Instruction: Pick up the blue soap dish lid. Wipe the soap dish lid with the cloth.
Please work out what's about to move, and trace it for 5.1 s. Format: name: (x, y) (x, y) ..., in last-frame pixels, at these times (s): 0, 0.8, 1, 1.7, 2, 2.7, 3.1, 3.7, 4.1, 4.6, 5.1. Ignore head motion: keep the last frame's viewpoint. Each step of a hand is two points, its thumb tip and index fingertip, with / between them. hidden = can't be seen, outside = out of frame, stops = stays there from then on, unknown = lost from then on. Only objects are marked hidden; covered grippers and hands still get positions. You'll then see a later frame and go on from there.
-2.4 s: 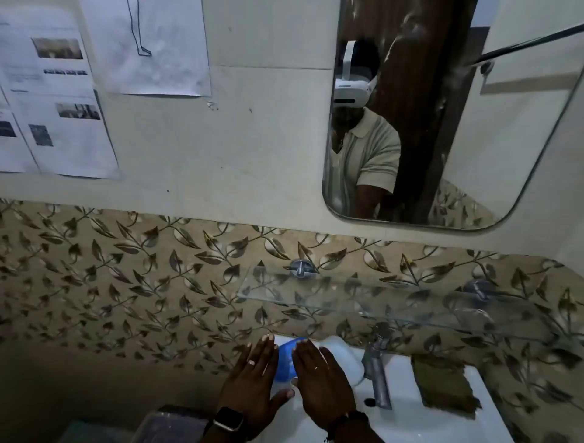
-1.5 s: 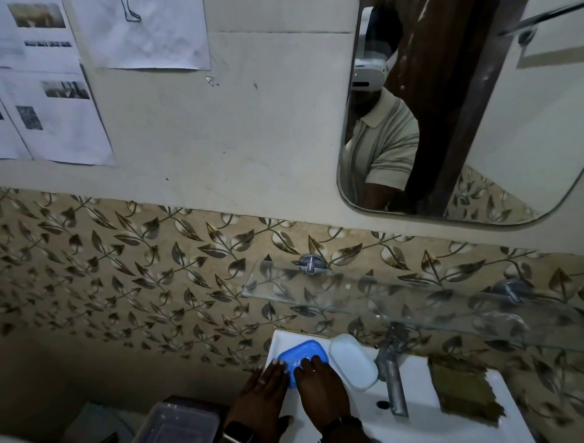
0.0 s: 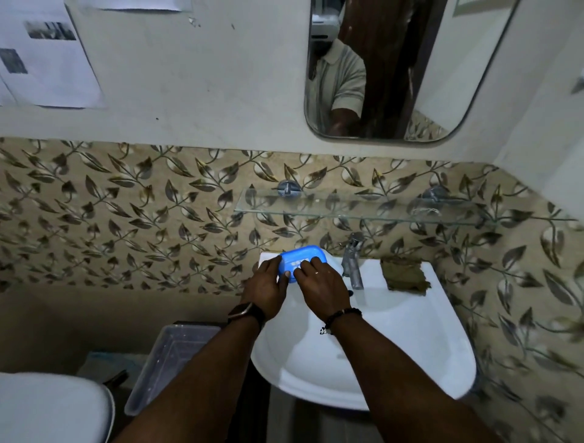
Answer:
blue soap dish lid: (303, 261) (339, 277) (349, 276) (355, 273) (355, 272) (355, 282) (357, 272) (348, 268) (345, 265) (344, 263) (359, 263)
olive green cloth: (405, 275) (405, 275) (405, 275) (404, 269) (405, 265) (363, 266) (355, 262) (344, 269) (363, 257) (361, 257) (347, 264)
left hand: (287, 271)/(278, 257) (318, 280)/(316, 272) (328, 277)/(326, 270) (338, 275)/(335, 268) (341, 275)/(337, 268) (347, 274)/(347, 270) (337, 272)/(341, 266) (329, 267)/(332, 262) (327, 265)/(327, 259) (327, 262)/(325, 255) (335, 267)/(336, 259)
right hand: (310, 277)/(306, 279) (368, 295)/(364, 282) (405, 289)/(402, 280) (401, 285)/(397, 280) (421, 266)/(417, 270) (368, 278)/(358, 270) (353, 272)/(342, 266) (352, 283)/(337, 275) (370, 276)/(361, 269) (371, 275)/(361, 261) (353, 268)/(343, 273)

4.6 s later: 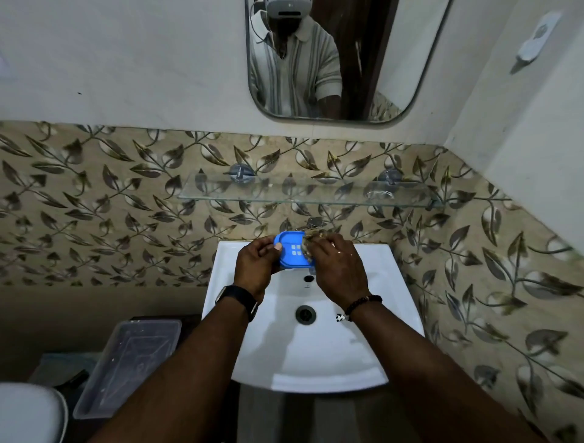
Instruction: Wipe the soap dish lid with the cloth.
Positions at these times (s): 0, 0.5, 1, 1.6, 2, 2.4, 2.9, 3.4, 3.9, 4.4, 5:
blue soap dish lid: (297, 249) (312, 249) (298, 250) (304, 263) (308, 272) (323, 252) (302, 266) (311, 266) (324, 253) (315, 258) (304, 274)
olive green cloth: (313, 243) (297, 251) (307, 252) (329, 251) (321, 246) (298, 261) (308, 249) (319, 243) (320, 291) (321, 295) (333, 272)
left hand: (279, 249)/(278, 242) (286, 254)/(289, 246) (279, 248)/(279, 242) (286, 244)/(288, 255) (293, 253)/(305, 260) (286, 247)/(301, 251) (284, 247)/(297, 254) (294, 250)/(298, 261) (320, 270)/(320, 265) (308, 268)/(307, 263) (293, 269)/(291, 264)
right hand: (322, 261)/(313, 247) (301, 255)/(292, 260) (302, 269)/(306, 253) (321, 255)/(322, 245) (331, 260)/(323, 249) (309, 272)/(297, 266) (317, 262)/(306, 248) (329, 248)/(315, 235) (317, 268)/(303, 264) (322, 258)/(306, 263) (325, 278)/(324, 274)

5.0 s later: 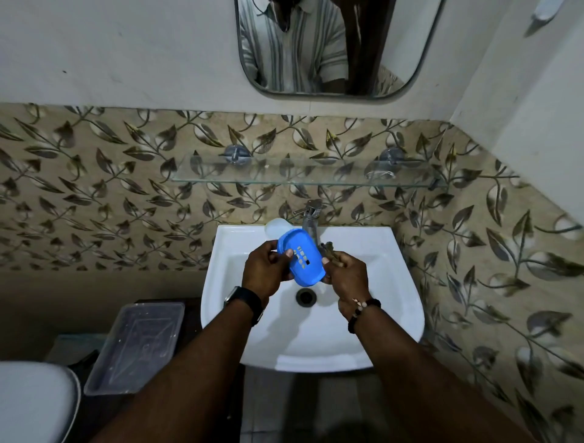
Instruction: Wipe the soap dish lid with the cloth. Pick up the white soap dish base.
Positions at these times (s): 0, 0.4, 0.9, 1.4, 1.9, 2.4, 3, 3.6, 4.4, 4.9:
blue soap dish lid: (302, 257) (302, 260) (297, 254) (290, 264) (284, 264) (255, 264) (240, 240) stops
olive green cloth: (330, 255) (319, 251) (305, 269) (297, 279) (312, 304) (280, 296) (259, 265) (259, 263) (357, 233) (358, 234)
left hand: (290, 252)/(288, 248) (289, 249)/(291, 249) (285, 250)/(284, 252) (276, 259)/(278, 261) (269, 263)/(270, 265) (242, 268)/(229, 264) (232, 251)/(221, 246) (234, 240)/(218, 247) (281, 241)/(284, 255) (283, 241)/(282, 252)
right hand: (323, 261)/(322, 257) (326, 267)/(314, 250) (314, 281)/(312, 278) (308, 287)/(298, 284) (306, 279)/(305, 291) (274, 275)/(275, 284) (256, 251)/(255, 254) (256, 254)/(255, 255) (367, 229)/(368, 222) (345, 251)/(351, 237)

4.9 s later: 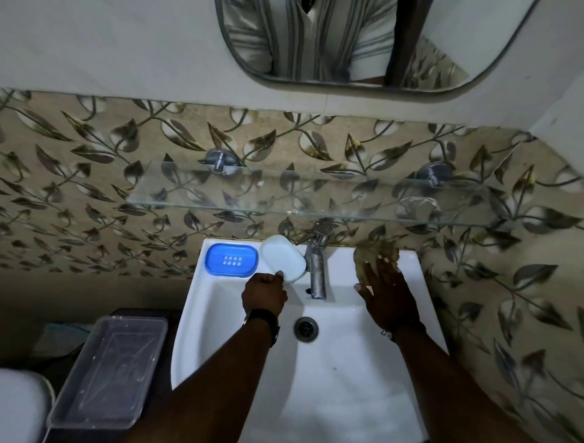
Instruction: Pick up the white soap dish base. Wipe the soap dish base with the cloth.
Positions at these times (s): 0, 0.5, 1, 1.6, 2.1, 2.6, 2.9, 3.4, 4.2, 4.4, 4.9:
olive green cloth: (375, 259) (383, 265) (383, 265) (383, 265) (383, 265) (383, 265) (383, 265) (383, 265) (375, 266) (378, 278) (328, 326)
white soap dish base: (283, 258) (281, 260) (284, 285) (306, 343) (323, 358) (321, 352) (337, 360) (335, 353) (329, 331) (331, 323) (332, 344)
left hand: (281, 269)/(279, 282) (280, 273)/(275, 281) (279, 299)/(268, 302) (300, 364)/(300, 351) (307, 340)/(308, 351) (307, 307)/(313, 331) (330, 361)/(324, 370) (303, 343)/(306, 351) (299, 329)/(308, 333) (301, 323)/(310, 327) (316, 342)/(325, 344)
right hand: (359, 285)/(367, 264) (330, 310)/(331, 313) (298, 294)/(300, 289) (319, 344)/(321, 332) (337, 329)/(330, 344) (337, 319)/(328, 344) (345, 346)/(334, 342) (346, 339)/(333, 331) (382, 284)/(377, 273) (391, 275)/(389, 270) (344, 356)/(329, 346)

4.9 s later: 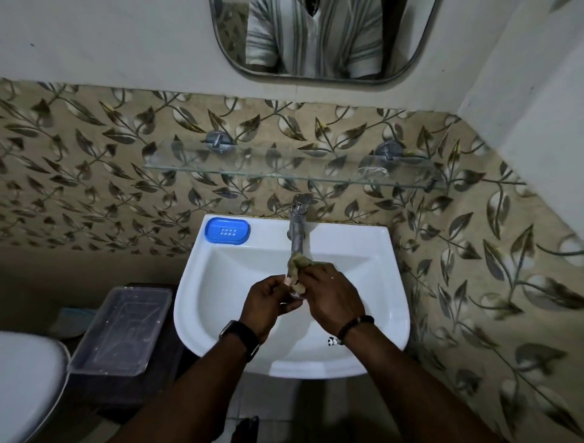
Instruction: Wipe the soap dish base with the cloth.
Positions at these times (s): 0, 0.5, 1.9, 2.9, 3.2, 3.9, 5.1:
olive green cloth: (300, 270) (302, 269) (277, 280) (268, 270) (294, 266) (290, 285) (299, 278)
white soap dish base: (302, 283) (300, 296) (267, 276) (261, 289) (271, 269) (277, 255) (268, 266)
left hand: (289, 281)/(298, 285) (288, 282)/(295, 288) (248, 268)/(259, 271) (259, 271)/(268, 279) (249, 252)/(265, 254) (261, 264)/(265, 276) (277, 306)/(276, 301)
right hand: (311, 290)/(299, 284) (314, 288)/(300, 279) (279, 283)/(287, 280) (279, 281)/(268, 266) (300, 278)/(296, 265) (287, 278)/(285, 271) (280, 289)/(278, 294)

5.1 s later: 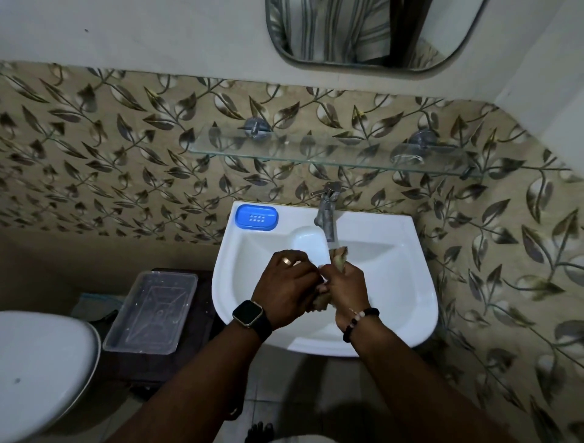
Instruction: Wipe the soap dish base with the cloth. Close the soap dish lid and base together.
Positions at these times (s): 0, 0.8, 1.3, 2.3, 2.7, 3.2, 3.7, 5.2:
olive green cloth: (339, 260) (306, 295) (302, 284) (289, 276) (329, 261) (382, 224) stops
white soap dish base: (310, 248) (319, 264) (325, 273) (278, 280) (298, 276) (313, 280) (314, 277) (247, 266)
left hand: (321, 285)/(319, 280) (300, 270)/(308, 276) (297, 263)/(303, 274) (274, 257)/(282, 263) (276, 256)/(282, 259) (289, 261)/(294, 263) (290, 260)/(295, 262) (226, 258)/(231, 257)
right hand: (321, 270)/(319, 275) (309, 298)/(299, 287) (304, 284)/(303, 296) (297, 281)/(297, 269) (343, 252)/(341, 247) (393, 217)/(392, 214) (394, 241)/(393, 227) (271, 233)/(265, 225)

